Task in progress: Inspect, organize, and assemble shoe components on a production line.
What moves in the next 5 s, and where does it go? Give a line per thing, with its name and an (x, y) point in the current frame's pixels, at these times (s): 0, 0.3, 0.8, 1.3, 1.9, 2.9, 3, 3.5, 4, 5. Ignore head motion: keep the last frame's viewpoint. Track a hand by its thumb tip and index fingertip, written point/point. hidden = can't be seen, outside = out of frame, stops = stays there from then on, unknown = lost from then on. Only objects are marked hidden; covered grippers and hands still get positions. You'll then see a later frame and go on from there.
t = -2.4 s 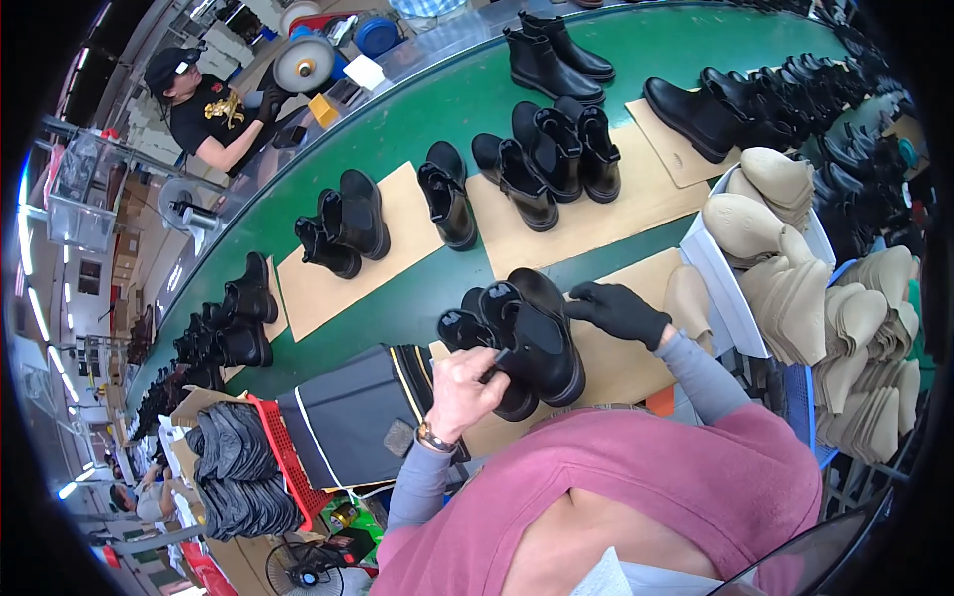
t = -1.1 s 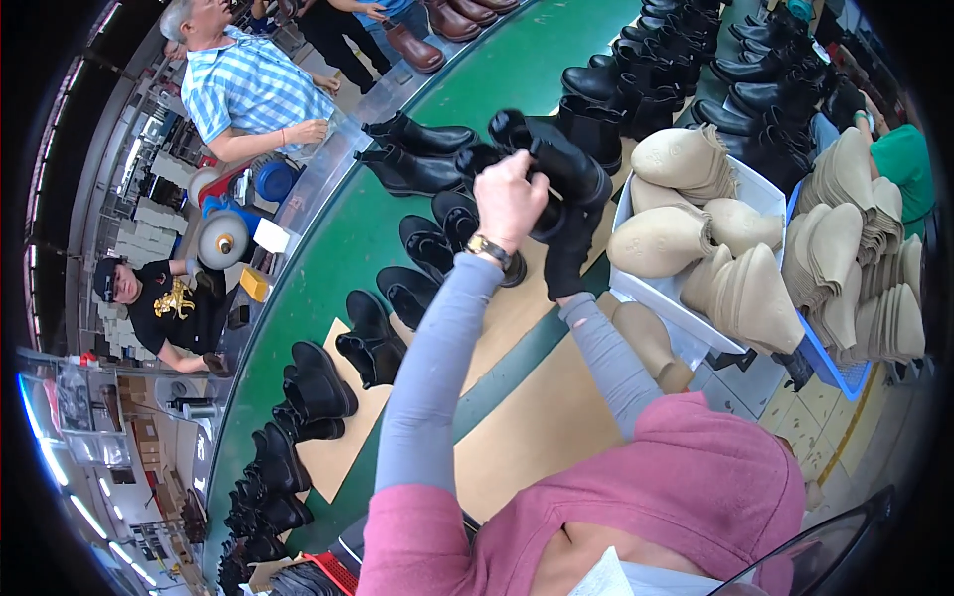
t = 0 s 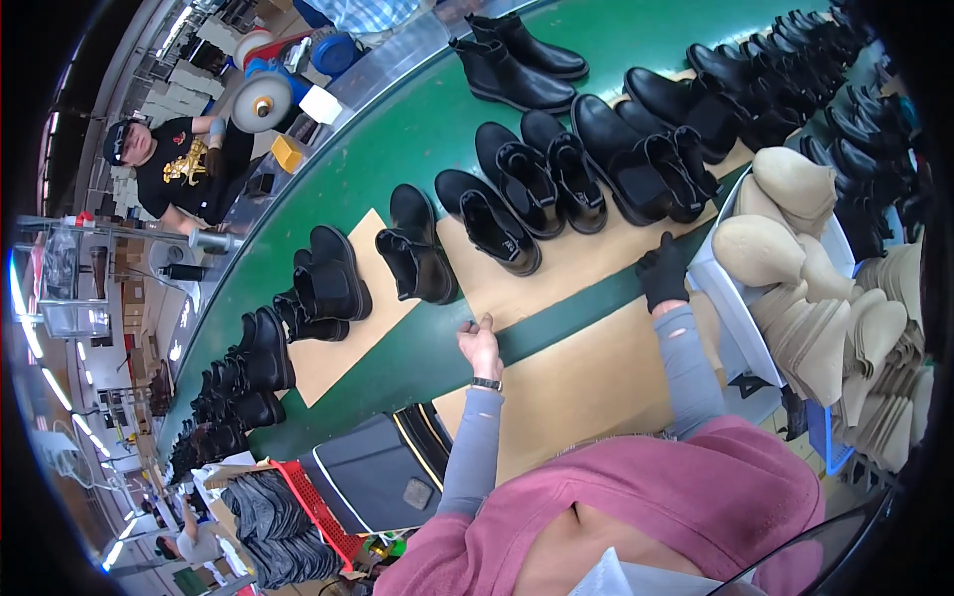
pair of black ankle boots: (638, 158) (638, 158) (638, 158) (638, 158) (638, 158) (638, 158) (638, 158) (638, 158) (590, 129) (593, 150)
tan cardboard sheet: (574, 256) (565, 254) (553, 242) (524, 227) (526, 228) (508, 240) stops
black ankle boot: (416, 246) (416, 246) (416, 246) (416, 246) (405, 214) (383, 242) stops
black ankle boot: (520, 180) (520, 180) (520, 180) (520, 180) (520, 180) (461, 154) (473, 157) (467, 182) stops
black ankle boot: (566, 171) (566, 171) (566, 171) (566, 171) (566, 171) (511, 154) (518, 154) (506, 167) stops
left hand: (484, 315)/(467, 323) (479, 312)/(481, 317) (464, 294)/(468, 298) (417, 270)/(383, 283) (451, 236)/(408, 216) (490, 182)/(477, 167) (491, 185)/(480, 178) (497, 252)/(481, 221) (575, 380)/(567, 355) (598, 196)/(596, 184)
right hand: (663, 233)/(659, 247) (646, 238)/(643, 240) (629, 234)/(634, 215) (605, 202)/(606, 202) (604, 199)/(600, 209) (516, 204)/(545, 161) (517, 205)/(541, 162) (605, 168)/(632, 142) (621, 148)/(633, 153) (623, 223)/(656, 185)

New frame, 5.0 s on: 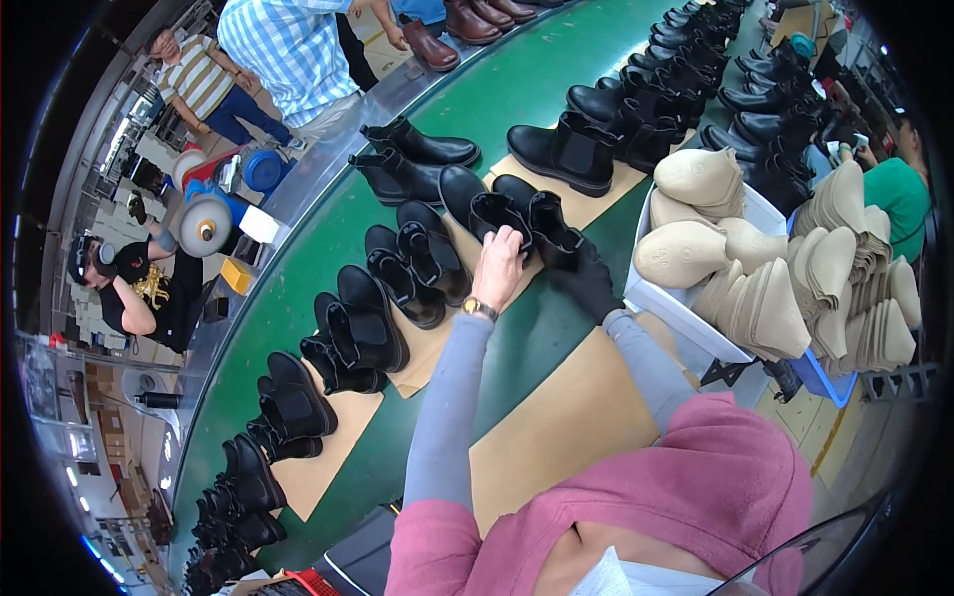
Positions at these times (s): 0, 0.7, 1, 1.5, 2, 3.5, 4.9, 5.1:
pair of black ankle boots: (410, 164) (410, 164) (410, 164) (395, 168) (416, 168) (536, 472) (527, 511) (477, 542)
left hand: (523, 257)/(517, 247) (515, 312)/(495, 280) (525, 413)/(500, 386) (535, 445)/(511, 429) (537, 448)/(519, 433) (511, 476)/(508, 459) (338, 463)/(319, 457) (302, 441)/(279, 429)
right hand: (554, 274)/(576, 230) (510, 287)/(541, 226) (501, 290)/(539, 217) (373, 158)/(373, 149) (394, 150)/(396, 148) (573, 480)/(562, 458) (544, 525)/(556, 512) (477, 557)/(484, 541)

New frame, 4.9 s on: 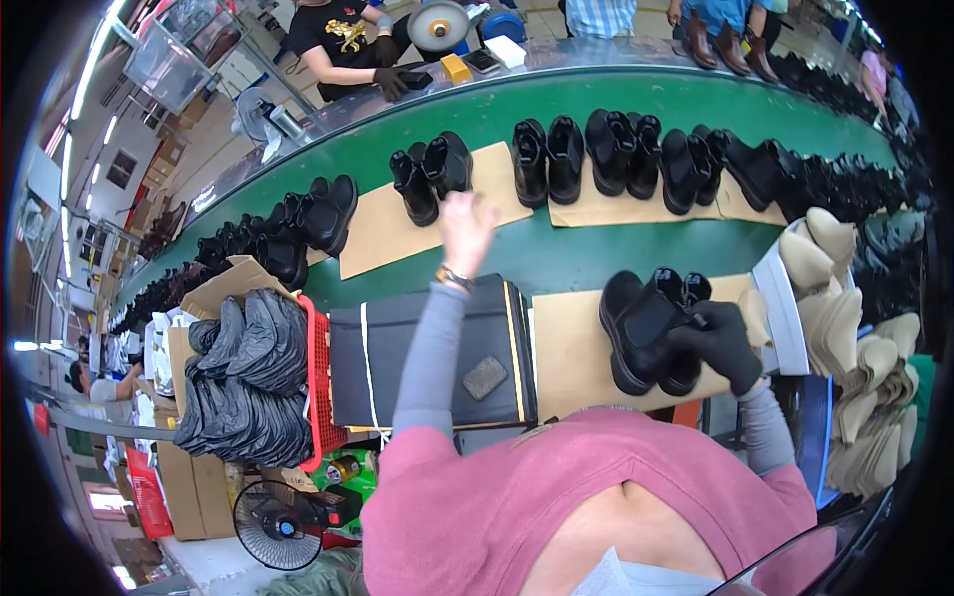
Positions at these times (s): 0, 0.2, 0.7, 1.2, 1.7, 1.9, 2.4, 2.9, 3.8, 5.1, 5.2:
pair of black ankle boots: (653, 331) (646, 303) (485, 128) (484, 140) (464, 157) stops
pair of black ankle boots: (432, 176) (434, 178) (417, 178) (397, 168) (404, 171) stops
pair of black Chelsea boots: (760, 174) (760, 174) (760, 174) (760, 174) (760, 174) (760, 174) (760, 174) (756, 180) (750, 170) (642, 330) (642, 330)
left hand: (503, 209)/(485, 197) (451, 193)/(436, 172) (393, 170)/(396, 165) (377, 191)/(377, 182) (551, 177)/(549, 155) (598, 214)/(586, 237) (575, 195)/(568, 220) (616, 243)/(610, 237) (643, 275)/(639, 261) (638, 323)/(635, 320) (635, 323)/(631, 326)
right hand: (674, 338)/(684, 335) (670, 282)/(678, 275) (472, 75)/(484, 84) (463, 169)/(459, 152) (702, 176)/(704, 171) (686, 226)/(685, 198) (677, 212)/(681, 202) (795, 191)/(798, 194) (764, 155)/(766, 153) (683, 326)/(681, 324) (681, 323)/(682, 320)

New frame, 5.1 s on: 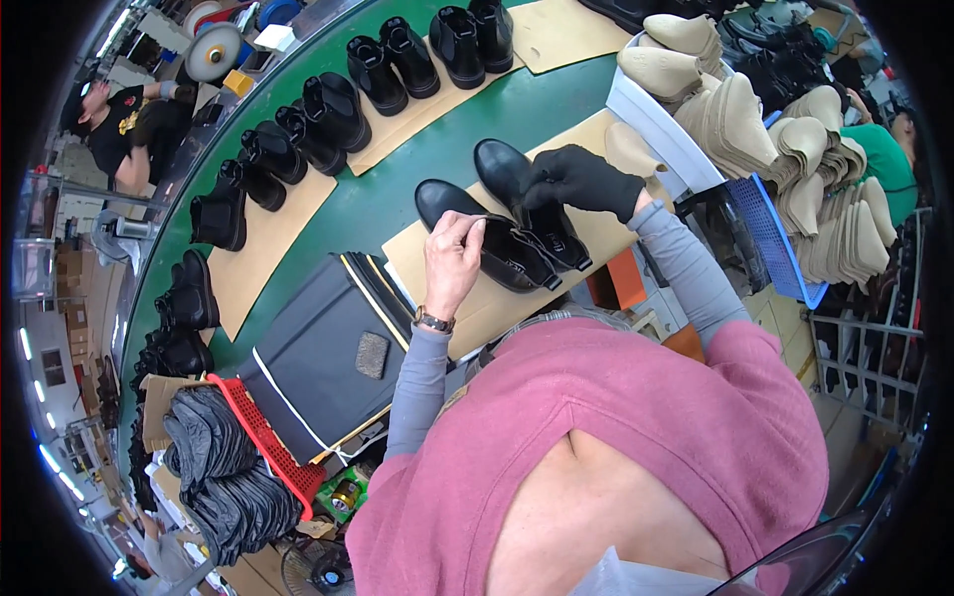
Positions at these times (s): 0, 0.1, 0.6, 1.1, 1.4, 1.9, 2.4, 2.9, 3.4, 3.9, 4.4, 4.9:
left hand: (483, 220)/(481, 219) (482, 222)/(482, 226) (482, 216)/(483, 234) (485, 217)/(485, 229) (487, 227)/(491, 214) (564, 154)/(566, 128) (722, 265)/(732, 258) (704, 387)/(719, 384) (676, 428)/(704, 416) (656, 416)/(688, 401) stops
right hand: (535, 198)/(533, 197) (534, 195)/(534, 192) (526, 188)/(538, 183) (521, 190)/(535, 189) (546, 206)/(548, 198) (588, 206)/(583, 198) (635, 358)/(640, 349) (640, 437)/(643, 440) (675, 491)/(676, 491) (659, 502)/(656, 500) (634, 498)/(635, 496) (636, 497)/(637, 493)

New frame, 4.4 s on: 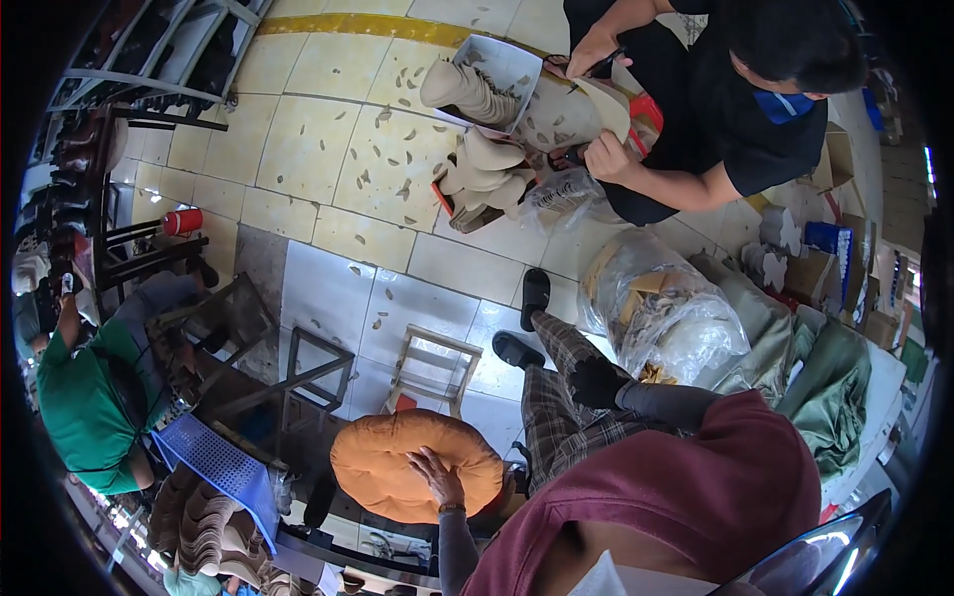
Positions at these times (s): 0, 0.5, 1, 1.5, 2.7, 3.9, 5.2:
left hand: (460, 466)/(421, 448) (460, 466)/(420, 449) (456, 468)/(417, 449) (453, 468)/(415, 447) (438, 329)/(433, 307) (476, 344)/(467, 332) (556, 473)/(546, 464)
right hand: (576, 398)/(576, 382) (573, 393)/(571, 379) (570, 388)/(569, 371) (573, 383)/(575, 370) (451, 315)/(456, 304) (539, 331)/(543, 317) (565, 401)/(566, 388)

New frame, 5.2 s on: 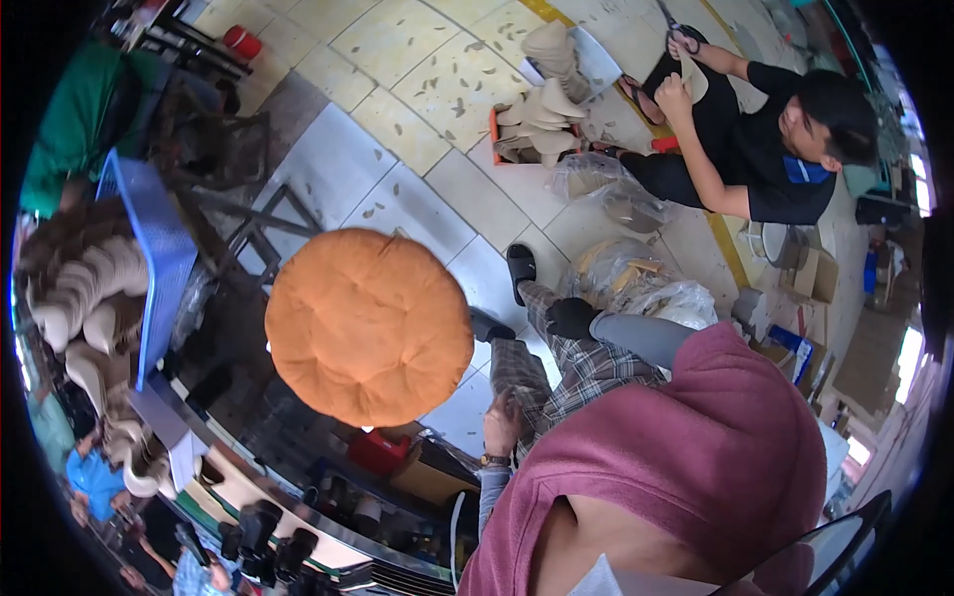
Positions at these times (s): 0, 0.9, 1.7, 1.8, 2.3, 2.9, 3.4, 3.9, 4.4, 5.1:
stack of beige shoe inserts: hidden hidden (550, 170) (553, 164) (516, 168) (242, 353) (148, 445) (95, 326) stops
left hand: (520, 402)/(511, 390) (335, 460)/(315, 449) (370, 325)/(330, 313) (372, 323)/(331, 309) (376, 317)/(335, 302) (249, 380)/(237, 351) (145, 468)/(137, 438) (114, 379)/(92, 367) (128, 420)/(103, 421) (284, 566)/(281, 569)
right hand: (551, 332)/(554, 322) (485, 256)/(502, 246) (514, 155)/(519, 163) (529, 152)/(539, 150) (534, 187)/(542, 177) (290, 358)/(287, 334) (180, 458)/(154, 475) (125, 337)/(109, 349) (195, 424)/(163, 430) (245, 541)/(237, 545)

